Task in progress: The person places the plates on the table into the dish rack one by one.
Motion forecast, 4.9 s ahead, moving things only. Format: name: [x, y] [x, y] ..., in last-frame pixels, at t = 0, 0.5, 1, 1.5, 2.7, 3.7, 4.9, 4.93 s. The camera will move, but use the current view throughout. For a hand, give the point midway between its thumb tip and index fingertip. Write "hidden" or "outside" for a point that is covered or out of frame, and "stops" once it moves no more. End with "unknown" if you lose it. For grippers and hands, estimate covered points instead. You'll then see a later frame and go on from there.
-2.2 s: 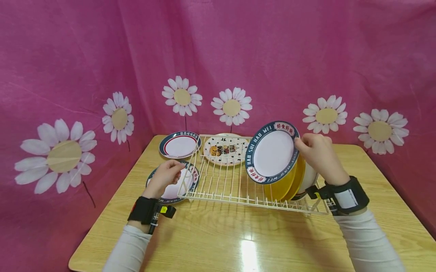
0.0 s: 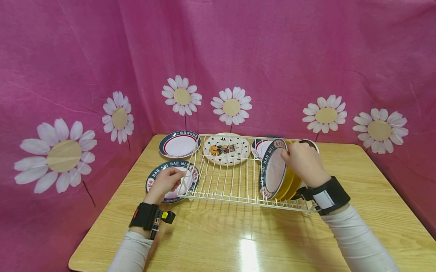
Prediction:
white plate with blue HAO SHI HAO WEI rim: [172, 181] [172, 181] [172, 181] [172, 181] [172, 181] [172, 181] [166, 174] [165, 173]
left hand: [189, 173] [188, 173] [188, 172] [188, 173] [187, 173] [154, 186] [149, 180] [148, 179]
right hand: [287, 154] [290, 155] [289, 156] [297, 153] [324, 165] [317, 179] stops

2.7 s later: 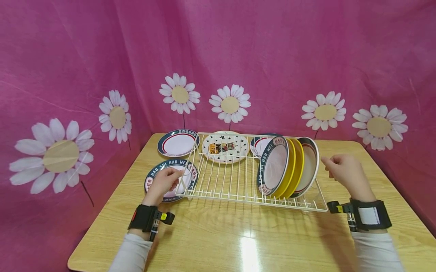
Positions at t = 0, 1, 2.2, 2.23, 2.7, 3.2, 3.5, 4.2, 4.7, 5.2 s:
white plate with blue HAO SHI HAO WEI rim: [170, 181] [170, 181] [164, 173] [163, 172] [157, 153] [187, 149] [203, 151] [236, 157] [243, 160] [242, 158]
left hand: [186, 172] [153, 185] [148, 179] [147, 179] [141, 164] [166, 158] [179, 156] [207, 158] [213, 160] [214, 163]
right hand: [323, 163] [316, 177] [316, 177] [316, 178] [315, 177] [318, 169] [327, 152] [286, 144] [275, 149] [274, 145]

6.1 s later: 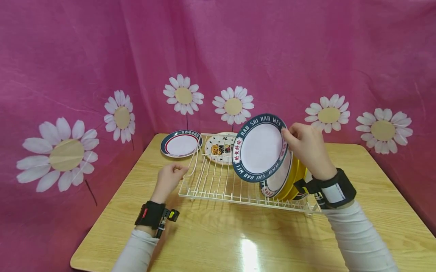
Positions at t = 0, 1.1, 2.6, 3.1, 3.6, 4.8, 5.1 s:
white plate with blue HAO SHI HAO WEI rim: [260, 148] [265, 165] [272, 163] [268, 167] stops
right hand: [285, 135] [280, 147] [285, 144] [279, 150] [282, 150] [281, 152] [285, 151]

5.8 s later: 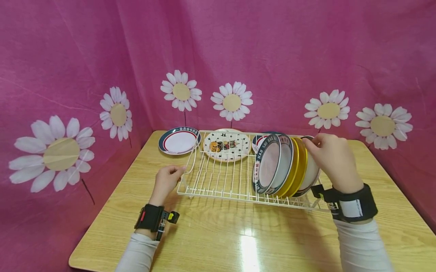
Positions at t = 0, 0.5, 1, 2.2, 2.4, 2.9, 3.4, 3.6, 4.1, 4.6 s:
white plate with blue rim and red ring: [180, 141] [180, 141] [180, 141] [180, 141] [179, 141] [179, 142] [176, 144] [172, 144] [167, 129] [188, 117]
left hand: [189, 170] [189, 169] [189, 169] [175, 155] [175, 154] [177, 153] [172, 155] [168, 153] [161, 142] [174, 132]
right hand: [307, 144] [333, 154] [333, 176] [339, 188] [340, 189] [346, 193] [348, 195] [351, 194] [356, 185] [355, 150]

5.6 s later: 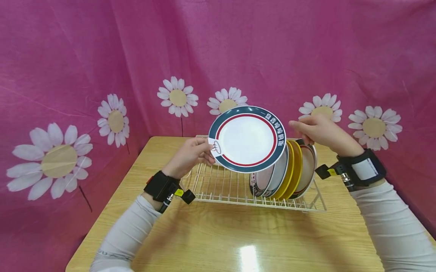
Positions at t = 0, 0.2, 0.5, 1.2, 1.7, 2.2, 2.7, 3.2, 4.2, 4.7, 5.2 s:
white plate with blue rim and red ring: [247, 139] [250, 140] [254, 142] [248, 138] [252, 131] [254, 147] [254, 158] [253, 163] stops
left hand: [218, 147] [220, 149] [221, 151] [222, 156] [196, 155] [191, 167] stops
right hand: [297, 132] [294, 133] [286, 135] [273, 122] [270, 111] [262, 121] [261, 133] [259, 140] [261, 143] [271, 132] [300, 129]

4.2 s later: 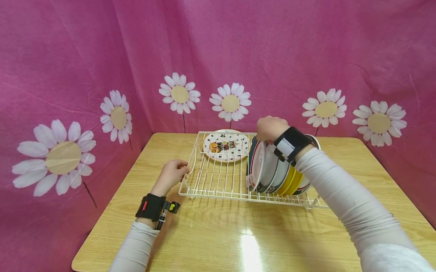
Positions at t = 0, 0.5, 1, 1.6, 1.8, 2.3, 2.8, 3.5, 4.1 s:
white plate with blue HAO SHI HAO WEI rim: [279, 168] [279, 168] [279, 168] [279, 168] [279, 168] [279, 168] [279, 168] [279, 157] [286, 158]
white plate with blue HAO SHI HAO WEI rim: [268, 164] [268, 164] [268, 164] [268, 164] [268, 164] [268, 164] [268, 164] [268, 155] [274, 157]
right hand: [264, 139] [275, 128] [305, 125] [333, 145] [330, 155] [318, 172] [317, 176] [315, 175] [323, 177]

